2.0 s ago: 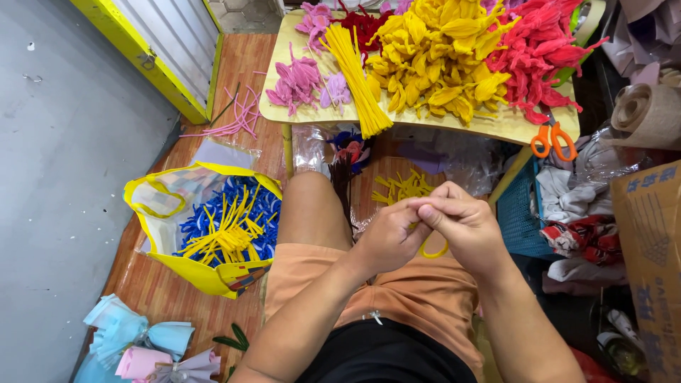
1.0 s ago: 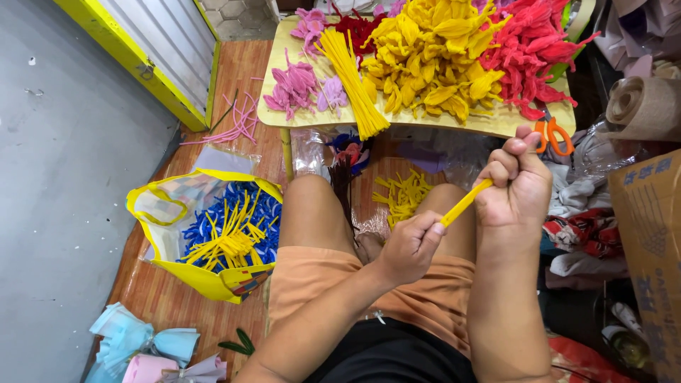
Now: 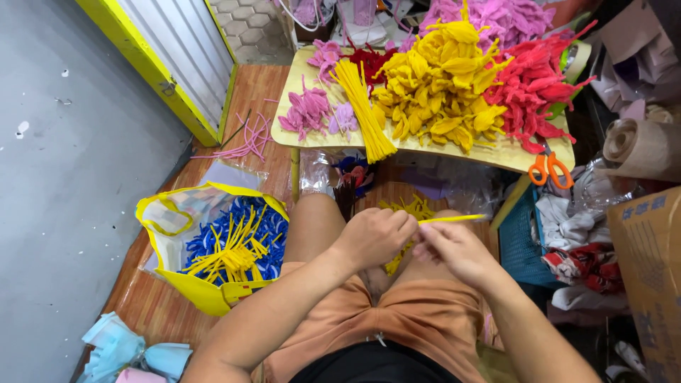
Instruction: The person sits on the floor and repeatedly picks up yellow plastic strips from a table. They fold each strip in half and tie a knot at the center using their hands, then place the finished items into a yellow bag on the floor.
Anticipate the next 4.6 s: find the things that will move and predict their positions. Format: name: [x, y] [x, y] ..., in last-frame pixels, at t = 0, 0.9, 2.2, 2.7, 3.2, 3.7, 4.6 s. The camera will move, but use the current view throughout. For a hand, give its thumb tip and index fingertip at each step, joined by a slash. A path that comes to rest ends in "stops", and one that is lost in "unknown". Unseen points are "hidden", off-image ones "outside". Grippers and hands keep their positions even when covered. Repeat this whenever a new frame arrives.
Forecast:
bunch of yellow strips: [428, 221] [441, 332] [428, 249] [422, 242] [243, 217] [220, 244] hidden
left hand: [408, 229]/[405, 226] [423, 309]/[411, 325] [409, 251]/[409, 253] [413, 256]/[414, 273] [243, 221]/[250, 217] [234, 241]/[231, 253] [374, 143]/[377, 140]
right hand: [422, 224]/[412, 242] [432, 320]/[431, 318] [441, 247]/[432, 251] [419, 253]/[418, 259] [385, 195]/[384, 185] [367, 185]/[367, 182] [381, 125]/[386, 124]

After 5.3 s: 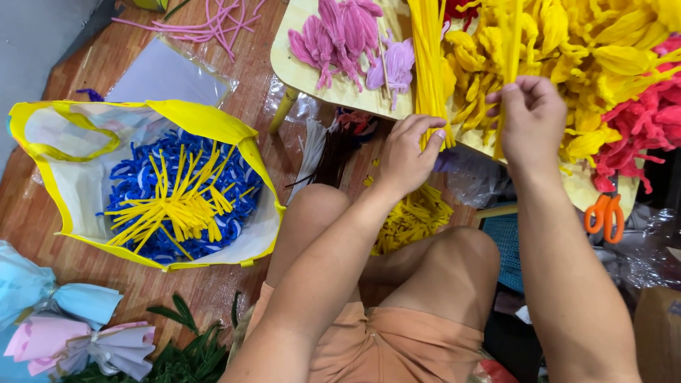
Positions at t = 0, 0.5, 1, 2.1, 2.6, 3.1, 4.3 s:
bunch of yellow strips: [511, 66] [456, 105] [513, 126] [517, 344] [501, 349] [498, 353] [500, 356]
left hand: [442, 132]/[445, 123] [442, 125]/[443, 127] [453, 96]/[447, 84] [533, 337]/[545, 350] [521, 340]/[530, 354] [516, 310]/[515, 329] [523, 299]/[526, 316]
right hand: [510, 86]/[505, 93] [453, 146]/[451, 141] [499, 186]/[499, 181] [494, 362]/[473, 353] [491, 360]/[481, 323] [494, 362]/[465, 321] [501, 363]/[494, 377]

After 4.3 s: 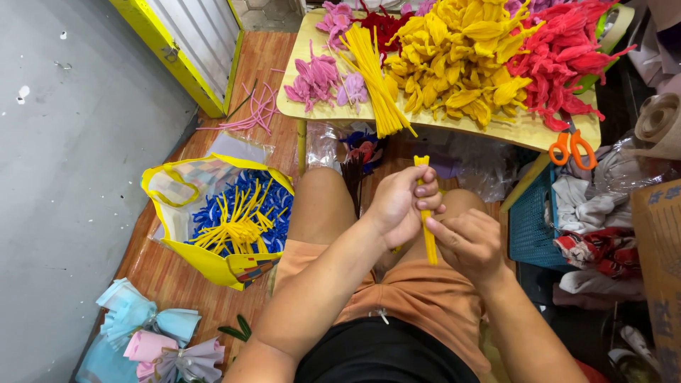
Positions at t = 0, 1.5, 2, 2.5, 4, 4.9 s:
bunch of yellow strips: [426, 213] [438, 202] [434, 200] [414, 197] [408, 172] [450, 209]
left hand: [427, 167]/[429, 176] [442, 191]/[453, 204] [439, 188]/[449, 202] [415, 178]/[425, 177] [405, 180]/[418, 181] [447, 215]/[466, 210]
right hand: [433, 223]/[422, 225] [433, 217]/[429, 214] [430, 222]/[429, 218] [412, 214]/[415, 210] [503, 174]/[502, 169] [467, 218]/[461, 215]

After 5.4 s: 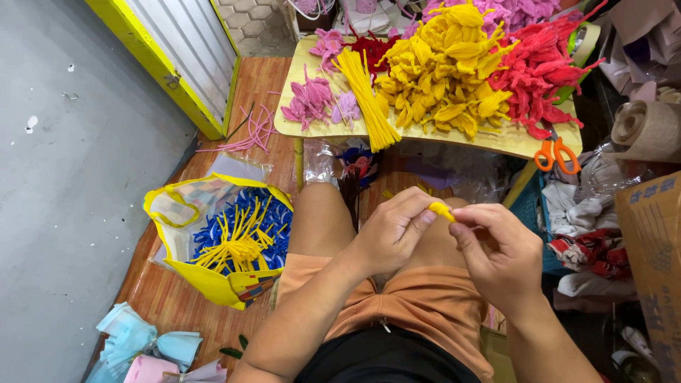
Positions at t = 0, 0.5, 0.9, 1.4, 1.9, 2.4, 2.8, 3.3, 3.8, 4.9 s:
bunch of yellow strips: [441, 211] [443, 208] [425, 195] [428, 237] [435, 250] [466, 206] [462, 213] [420, 204] [407, 220] [435, 290]
left hand: [434, 209]/[448, 210] [445, 214]/[464, 206] [366, 173]/[384, 168] [411, 199]/[416, 209] [431, 232]/[429, 236] [445, 222]/[455, 232] [441, 230]/[447, 241] [401, 221]/[404, 227] [402, 215]/[393, 218] [416, 270]/[400, 282]
right hand: [454, 221]/[456, 213] [457, 218]/[474, 206] [516, 237]/[519, 231] [501, 185]/[486, 186] [414, 210]/[409, 206] [548, 170]/[530, 169] [540, 157]/[523, 159] [429, 197]/[433, 191] [411, 213]/[414, 234] [426, 278]/[420, 271]

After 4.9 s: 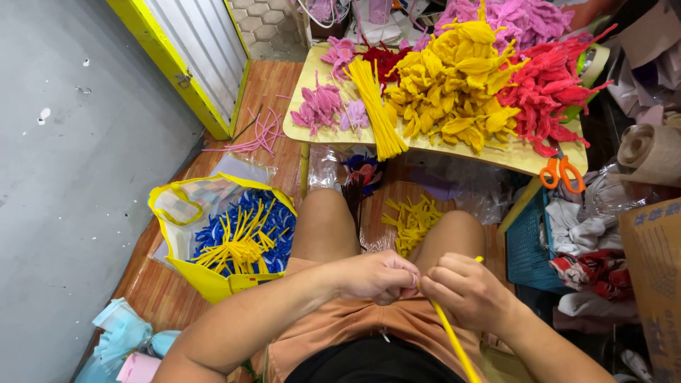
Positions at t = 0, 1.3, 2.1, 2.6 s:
bunch of yellow strips: [436, 305] [423, 248] [400, 234] [308, 216]
left hand: [417, 284]/[402, 295] [418, 249]/[403, 255] [398, 260]/[388, 270] [313, 219]/[320, 221]
right hand: [428, 293]/[422, 285] [433, 254]/[426, 254] [406, 258]/[417, 267] [343, 208]/[337, 192]

